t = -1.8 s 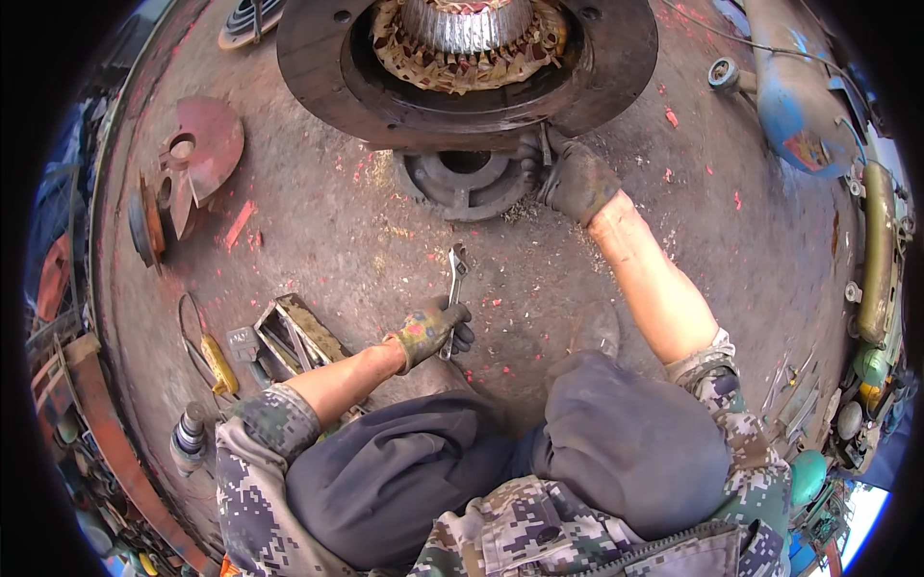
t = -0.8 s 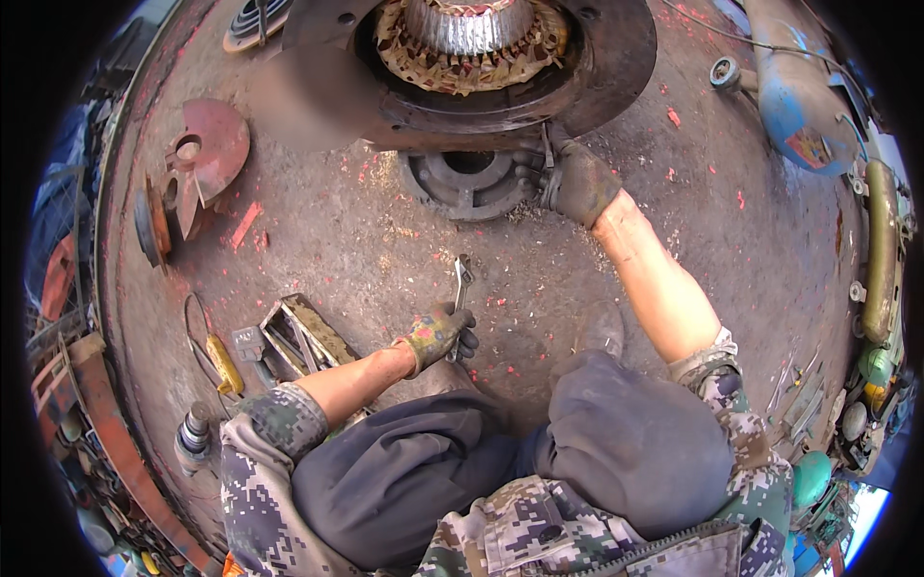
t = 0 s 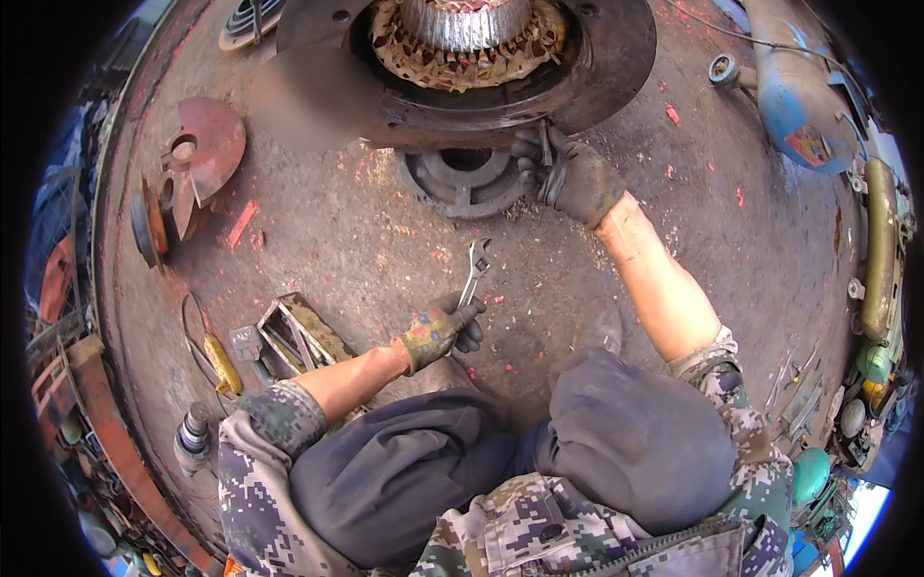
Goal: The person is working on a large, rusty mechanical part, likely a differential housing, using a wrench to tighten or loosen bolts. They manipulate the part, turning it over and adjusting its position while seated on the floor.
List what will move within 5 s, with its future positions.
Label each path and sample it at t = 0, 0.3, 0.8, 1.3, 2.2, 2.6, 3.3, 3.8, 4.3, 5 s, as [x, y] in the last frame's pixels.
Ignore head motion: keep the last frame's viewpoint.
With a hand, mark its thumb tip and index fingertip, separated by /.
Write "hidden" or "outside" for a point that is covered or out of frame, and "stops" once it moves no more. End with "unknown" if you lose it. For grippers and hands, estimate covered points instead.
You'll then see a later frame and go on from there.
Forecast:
silver adjustable wrench: [468, 291] [479, 299] [479, 304] [483, 307] hidden outside hidden outside outside outside
orange ribbed motor housing: [466, 38] [466, 38] [466, 38] [466, 38] outside [479, 7] [461, 34] [443, 37] [416, 38] [416, 36]
dark steel threading tap: [544, 143] [546, 151] [545, 149] [547, 172] hidden hidden hidden hidden hidden hidden
left hand: [477, 308]/[480, 312] [485, 320]/[490, 320] [492, 323]/[489, 329] [497, 321]/[491, 332] unknown
right hand: [549, 126]/[527, 136] [547, 128]/[525, 138] [546, 130]/[526, 141] [543, 149]/[531, 154] [620, 51]/[546, 69] [667, 5]/[548, 43] [609, 19]/[524, 38] [606, 17]/[538, 0] outside/[460, 16] outside/[481, 9]

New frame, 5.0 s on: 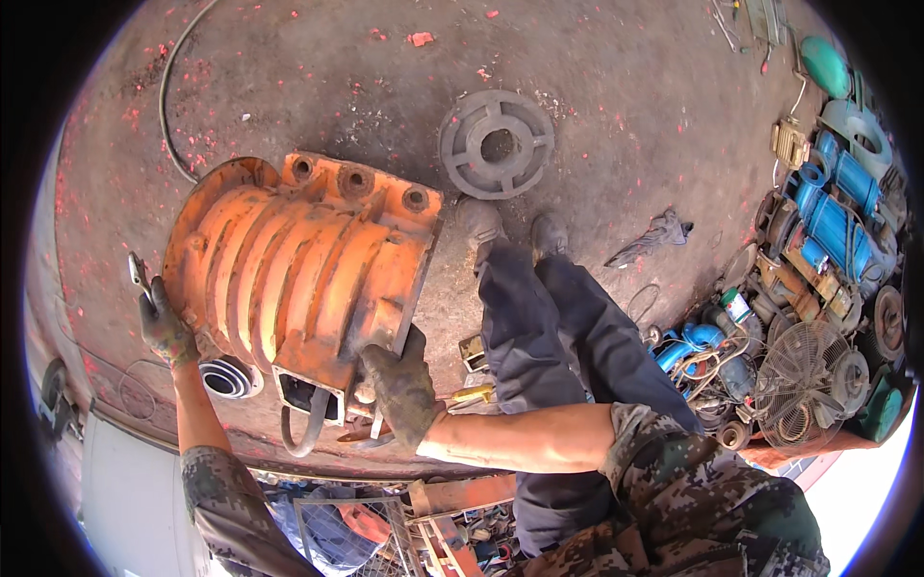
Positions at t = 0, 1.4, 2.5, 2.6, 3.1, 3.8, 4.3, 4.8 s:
silver adjustable wrench: [147, 290] [206, 309] [236, 269] [240, 274] [216, 262] [186, 226] [508, 360] [478, 343]
orange ribbed motor housing: [306, 281] [341, 264] [295, 295] [300, 305] [296, 323] [403, 220] [346, 287] [339, 273]
gray spoked metal ring: [497, 144] [488, 75] [101, 216] [104, 232] [189, 275] [202, 286] stops
left hand: [156, 282]/[164, 289] [206, 313]/[202, 313] [246, 291]/[236, 291] [245, 292]/[236, 291] [237, 280]/[231, 266] [203, 212]/[207, 235] [482, 373]/[515, 333] [461, 360]/[471, 318]
right hand: [364, 351]/[385, 333] [459, 120]/[492, 71] [186, 158]/[167, 155] [180, 168]/[162, 171] [223, 211]/[230, 221] [259, 198]/[282, 206] [215, 297]/[237, 256] [235, 297]/[241, 275]

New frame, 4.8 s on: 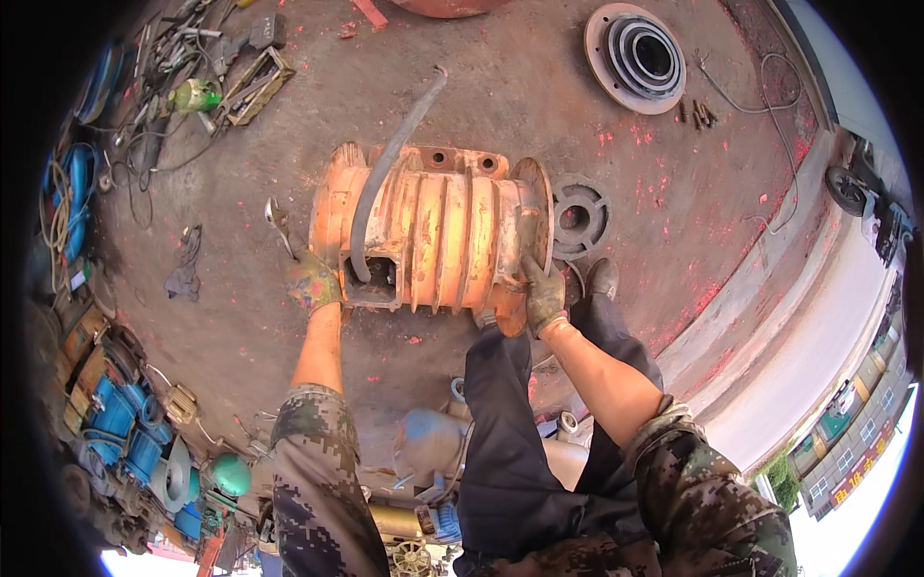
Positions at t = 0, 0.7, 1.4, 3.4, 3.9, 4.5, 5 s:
silver adjustable wrench: [286, 241] [294, 240] [253, 242] [397, 446] [613, 288] [564, 211] [587, 201]
orange ribbed motor housing: [430, 235] [438, 234] [400, 237] [415, 237] stops
dark steel threading tap: hidden hidden hidden hidden [634, 284] [569, 202] [517, 160]
left hand: [293, 227]/[301, 244] [291, 239]/[298, 249] [260, 233]/[267, 242] [386, 439]/[413, 437] [600, 293]/[617, 266] [576, 211]/[586, 213] [597, 205]/[595, 211]
right hand: [527, 257]/[521, 252] [521, 277]/[517, 268] [469, 293]/[486, 283] [586, 315]/[581, 309] [648, 289]/[630, 276] [580, 203]/[564, 203] [529, 174]/[523, 164]

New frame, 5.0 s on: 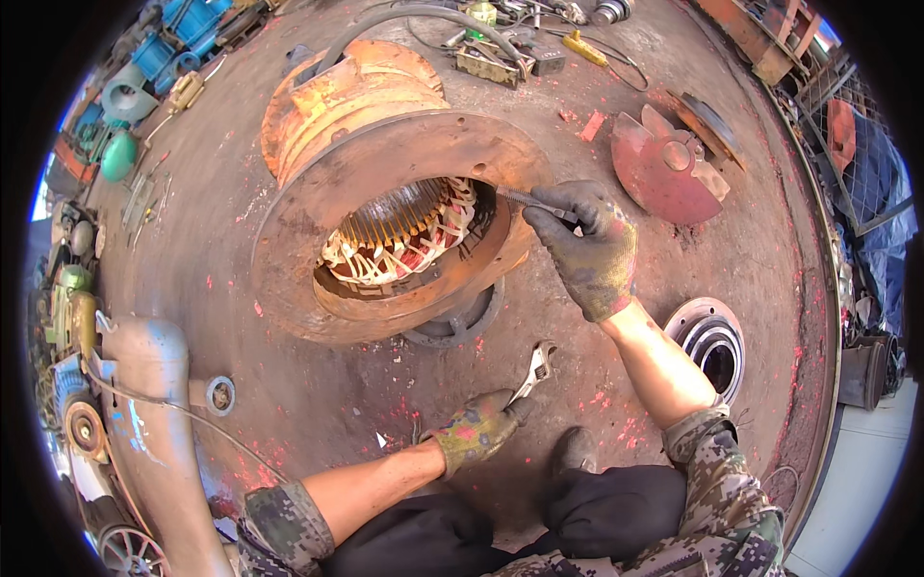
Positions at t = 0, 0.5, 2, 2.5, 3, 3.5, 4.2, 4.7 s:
silver adjustable wrench: [523, 389] [517, 386] [513, 383] [511, 384] [499, 367] [532, 314] [545, 247] [524, 229]
dark steel threading tap: [534, 203] [489, 181] [500, 181] [503, 185] [503, 182] [506, 185] [502, 183] [496, 184]
left hand: [527, 400]/[515, 414] [526, 399]/[516, 417] [529, 394]/[519, 415] [530, 394]/[521, 414] [515, 367]/[524, 391] [544, 372]/[520, 337] [478, 282]/[499, 286] [487, 283]/[495, 280]
right hand: [528, 212]/[537, 195] [508, 208]/[493, 178] [504, 210]/[513, 196] [499, 206]/[518, 195] [497, 216]/[527, 210] [519, 311]/[501, 311] [541, 246]/[526, 253] [518, 233]/[510, 233]

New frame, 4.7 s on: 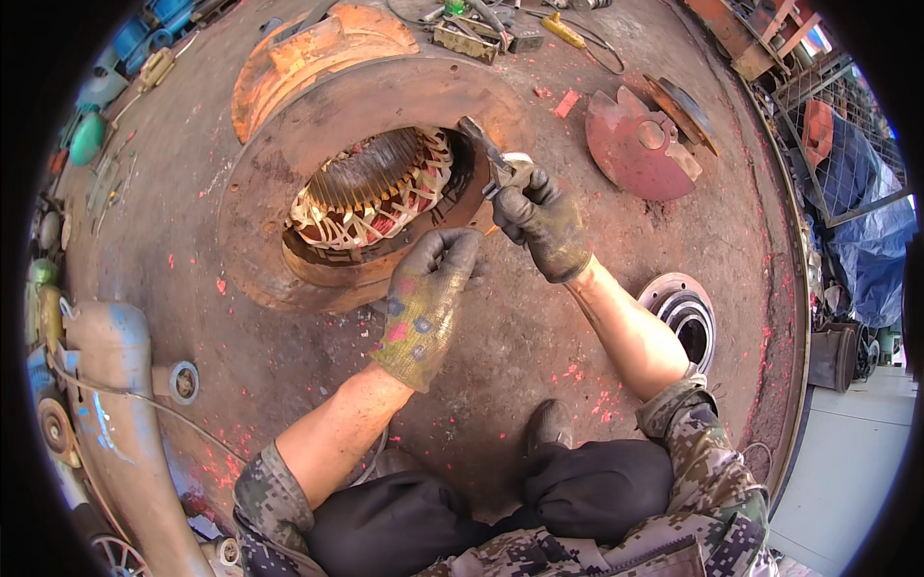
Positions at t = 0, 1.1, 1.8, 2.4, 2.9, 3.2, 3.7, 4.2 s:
silver adjustable wrench: [510, 188] [474, 178] [441, 192] [417, 203] [476, 86] [546, 134] [405, 204] [593, 56]
dark steel threading tap: [482, 141] [479, 139] [471, 137] [465, 135] [466, 128] [467, 124] [475, 131] hidden
left hand: [471, 240]/[477, 240] [447, 252]/[457, 258] outside [353, 275]/[364, 263] [464, 12]/[452, 20] [553, 181]/[563, 152] [335, 263]/[338, 246] [571, 103]/[571, 80]
right hand: [504, 191]/[494, 193] [506, 165]/[456, 215] [522, 109]/[475, 84] [388, 215]/[390, 234] [519, 89]/[529, 20] [575, 129]/[580, 105] [349, 270]/[358, 273] [614, 67]/[614, 32]

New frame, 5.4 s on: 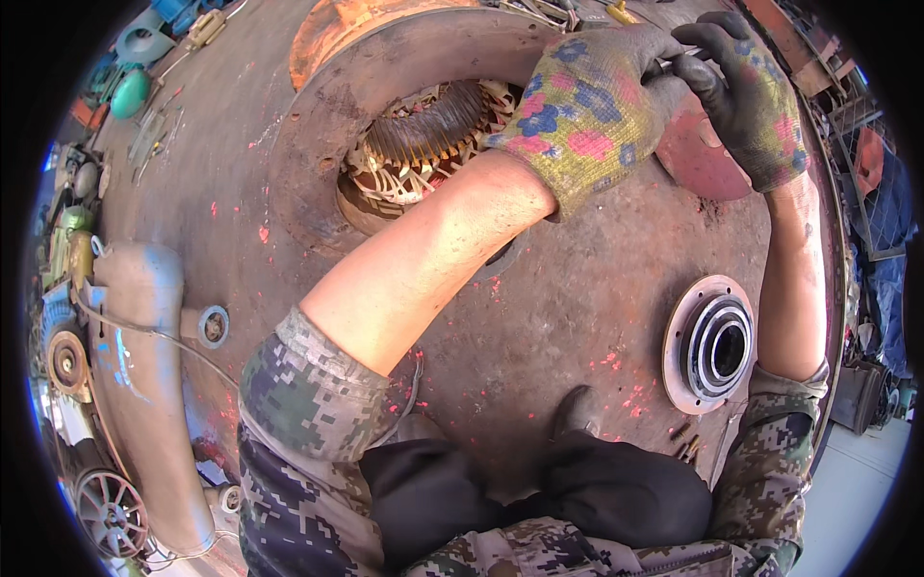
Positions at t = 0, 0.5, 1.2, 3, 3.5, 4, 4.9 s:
silver adjustable wrench: [667, 62] [519, 193] [559, 200] [656, 126] [521, 184] [511, 185] [501, 184]
orange ribbed motor housing: [419, 94] [419, 94] [426, 115] [446, 94] [425, 75] [405, 84] [413, 88]
dark steel threading tap: hidden [565, 102] [581, 103] [581, 131] [570, 119] [541, 94] [543, 92]
left hand: [679, 100]/[675, 77] [381, 230]/[380, 210] [358, 89]/[346, 79] [274, 169]/[278, 169] [322, 143]/[321, 140] [345, 132]/[338, 132] [349, 155]/[333, 161]
right hand: [677, 81]/[681, 29] [476, 231]/[485, 205] [516, 277]/[498, 231] [683, 128]/[691, 52] [492, 192]/[461, 215] [489, 189]/[459, 220] [482, 187]/[453, 213]

